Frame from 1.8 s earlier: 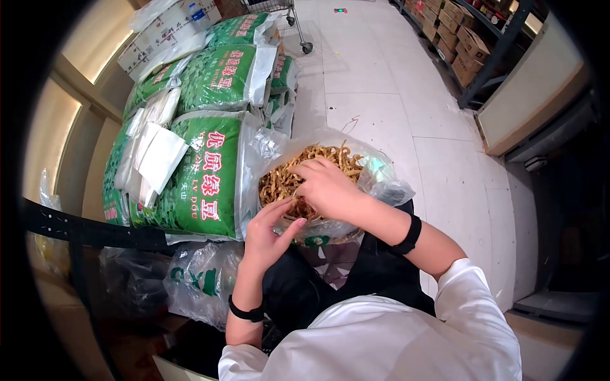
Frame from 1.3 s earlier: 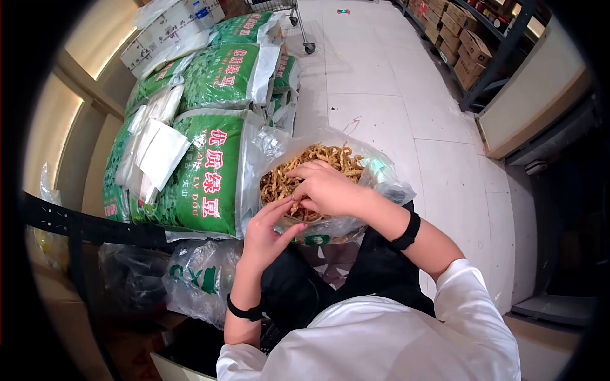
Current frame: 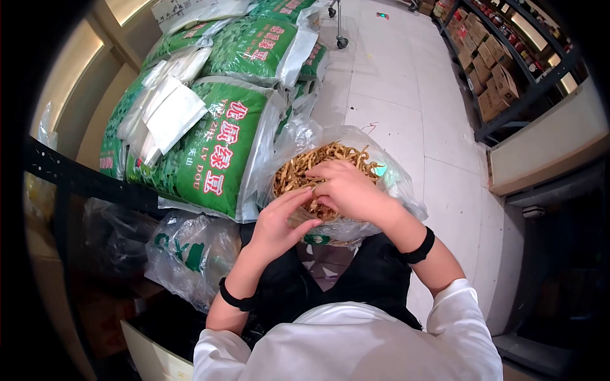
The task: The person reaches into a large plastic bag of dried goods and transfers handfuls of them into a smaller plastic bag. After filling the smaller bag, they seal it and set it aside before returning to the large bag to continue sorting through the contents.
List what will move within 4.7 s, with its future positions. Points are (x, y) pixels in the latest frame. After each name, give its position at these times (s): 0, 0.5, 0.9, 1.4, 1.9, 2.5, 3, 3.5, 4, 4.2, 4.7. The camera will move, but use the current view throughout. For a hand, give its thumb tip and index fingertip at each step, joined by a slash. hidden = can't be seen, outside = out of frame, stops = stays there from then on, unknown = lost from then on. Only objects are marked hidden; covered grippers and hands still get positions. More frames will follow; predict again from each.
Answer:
small clear plastic bag of dried strips: (315, 203) (315, 200) (324, 190) (340, 174) (354, 189) (303, 168) (330, 174) (351, 201) (339, 202) (334, 200) (325, 202)
left hand: (316, 220)/(310, 190) (313, 217)/(304, 190) (317, 202)/(311, 169) (303, 172)/(283, 150) (300, 184)/(298, 168) (304, 170)/(319, 159) (360, 196)/(352, 178) (387, 210)/(392, 201) (334, 198)/(360, 197) (345, 202)/(365, 207) (356, 217)/(358, 239)
right hand: (321, 198)/(314, 190) (329, 192)/(316, 181) (333, 198)/(321, 169) (385, 153)/(390, 149) (415, 181)/(419, 159) (352, 211)/(355, 188) (406, 195)/(412, 184) (405, 221)/(411, 212) (372, 235)/(380, 214) (367, 228)/(377, 196) (360, 218)/(368, 190)

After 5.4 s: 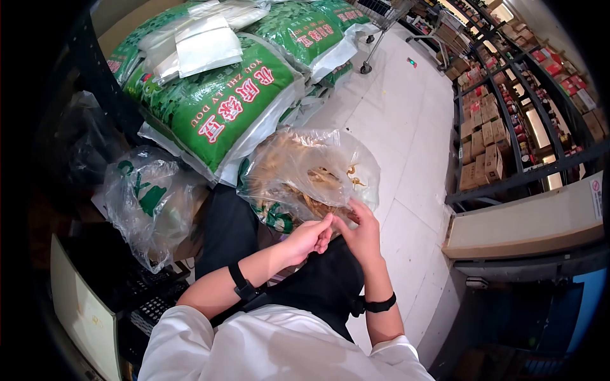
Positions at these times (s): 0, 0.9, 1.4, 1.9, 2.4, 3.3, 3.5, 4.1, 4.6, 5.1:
small clear plastic bag of dried strips: (303, 186) (297, 189) (302, 190) (300, 190) (302, 192) (318, 186) (319, 184) (314, 188) (316, 188) (311, 191)
left hand: (329, 211)/(327, 234) (325, 211)/(323, 234) (328, 215)/(332, 228) (328, 222)/(331, 235) (323, 219)/(325, 241) (294, 170)/(280, 141) (297, 169)/(291, 148) (289, 162)/(289, 161) (282, 157)/(284, 152) (284, 162)/(285, 157)
right hand: (335, 215)/(345, 199) (325, 212)/(326, 208) (333, 220)/(331, 215) (327, 224)/(319, 213) (334, 224)/(334, 210) (342, 216)/(347, 212) (345, 220)/(347, 215) (356, 197)/(352, 195) (358, 185)/(347, 190) (353, 194)/(337, 197)

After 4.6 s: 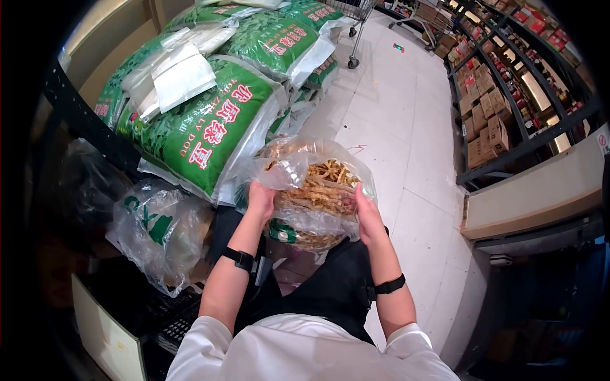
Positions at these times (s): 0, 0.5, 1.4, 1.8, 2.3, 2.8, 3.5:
small clear plastic bag of dried strips: (311, 194) (306, 198) (308, 198) (310, 195) (314, 190) (312, 179) (310, 183)
left hand: (273, 170)/(274, 164) (277, 174)/(278, 169) (281, 171)/(278, 166) (305, 188)/(288, 167) (309, 203)/(316, 173) (317, 195)/(305, 172) (320, 205)/(314, 178)
right hand: (351, 185)/(342, 191) (346, 195)/(333, 200) (357, 193)/(346, 193) (352, 188)/(343, 189) (335, 197)/(335, 190) (343, 188)/(350, 172) (331, 201)/(343, 173)

